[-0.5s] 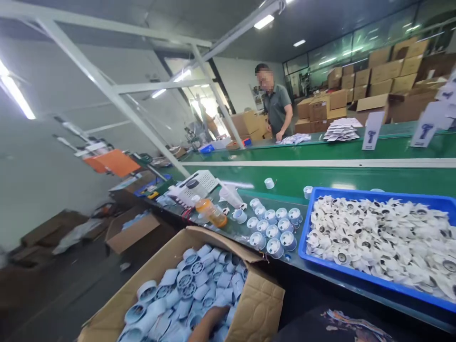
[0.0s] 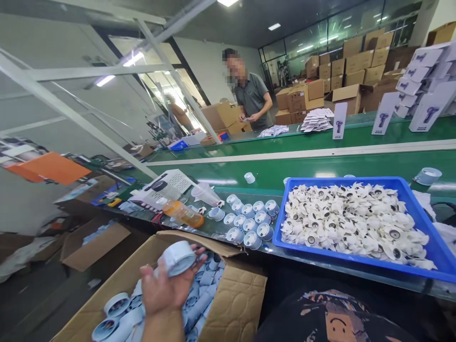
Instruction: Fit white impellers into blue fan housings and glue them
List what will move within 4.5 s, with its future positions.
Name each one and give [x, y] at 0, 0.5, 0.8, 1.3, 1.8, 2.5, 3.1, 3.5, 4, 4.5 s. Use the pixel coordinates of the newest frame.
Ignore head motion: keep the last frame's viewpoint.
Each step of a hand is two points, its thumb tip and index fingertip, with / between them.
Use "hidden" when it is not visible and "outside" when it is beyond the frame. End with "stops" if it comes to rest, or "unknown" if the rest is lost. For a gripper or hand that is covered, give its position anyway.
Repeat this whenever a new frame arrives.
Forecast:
blue fan housing: [178, 258] [362, 256] [380, 272] [385, 273] [298, 226] [303, 239] [323, 250] [339, 260] [346, 273] [339, 261]
white impeller: hidden hidden hidden hidden hidden [340, 219] [319, 244] [331, 256] hidden hidden
left hand: [165, 255]/[183, 251] [377, 272]/[383, 242] [429, 300]/[398, 268] [407, 301]/[389, 253] [311, 232]/[304, 217] [310, 250]/[304, 222] [328, 258]/[319, 230] [331, 267]/[332, 240] [329, 266]/[332, 250] [329, 264]/[327, 240]

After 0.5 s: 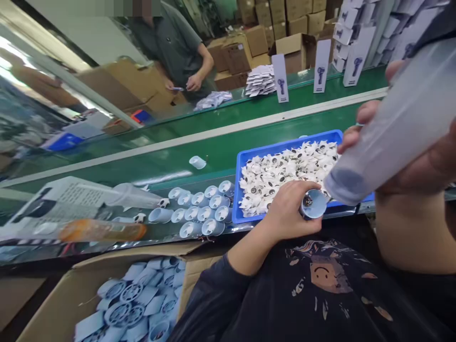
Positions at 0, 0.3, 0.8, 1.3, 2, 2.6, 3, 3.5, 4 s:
translucent glue dispenser with green cap: [400, 123] [392, 129] [380, 133] [401, 163] hidden hidden hidden hidden hidden
blue fan housing: [313, 203] [326, 211] [330, 211] [259, 197] [264, 206] [283, 210] [298, 213] [303, 221] [296, 214]
white impeller: hidden hidden hidden hidden [291, 178] [271, 207] [284, 214] hidden hidden
left hand: [319, 213]/[321, 187] [351, 220]/[332, 204] [340, 226]/[327, 195] [266, 199]/[259, 186] [266, 215]/[256, 191] [283, 216]/[272, 194] [286, 222]/[285, 199] [282, 222]/[283, 208] [280, 222]/[275, 201]

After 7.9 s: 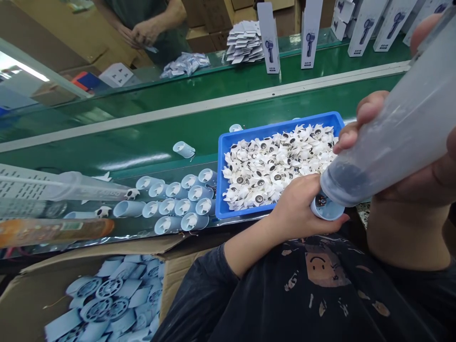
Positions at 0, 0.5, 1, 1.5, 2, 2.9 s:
translucent glue dispenser with green cap: [404, 122] [405, 128] [408, 155] hidden hidden hidden
blue fan housing: [328, 205] [307, 194] [244, 188] [245, 189] [254, 205] [257, 201]
left hand: [350, 214]/[332, 199] [319, 205]/[312, 176] [260, 191]/[248, 175] [261, 195]/[252, 178] [262, 217]/[267, 188] [268, 213]/[258, 185]

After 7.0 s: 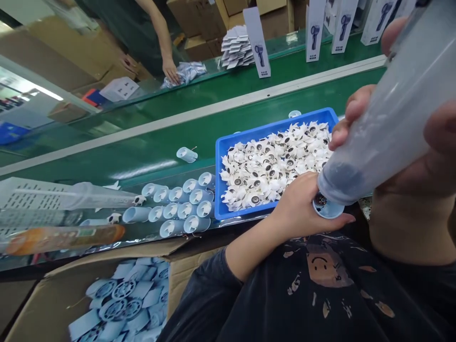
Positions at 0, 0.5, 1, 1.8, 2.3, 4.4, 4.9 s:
translucent glue dispenser with green cap: [399, 109] hidden hidden hidden hidden hidden outside
blue fan housing: [328, 203] [312, 194] [244, 185] [259, 187] [282, 197] [234, 136] hidden
white impeller: hidden hidden hidden [292, 157] [257, 196] hidden hidden
left hand: [356, 219]/[337, 196] [324, 207]/[314, 172] [245, 186]/[232, 177] [237, 206]/[230, 180] [265, 214]/[255, 187] [186, 292]/[178, 295] unknown

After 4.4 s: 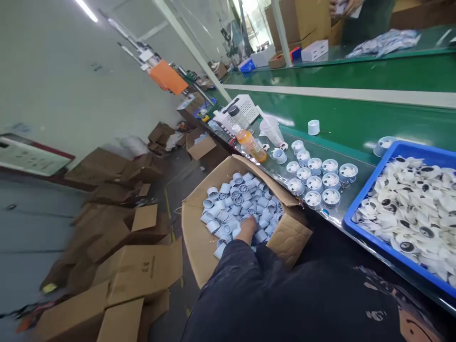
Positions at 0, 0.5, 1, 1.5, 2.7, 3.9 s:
blue fan housing: hidden hidden [387, 260] outside outside [411, 232]

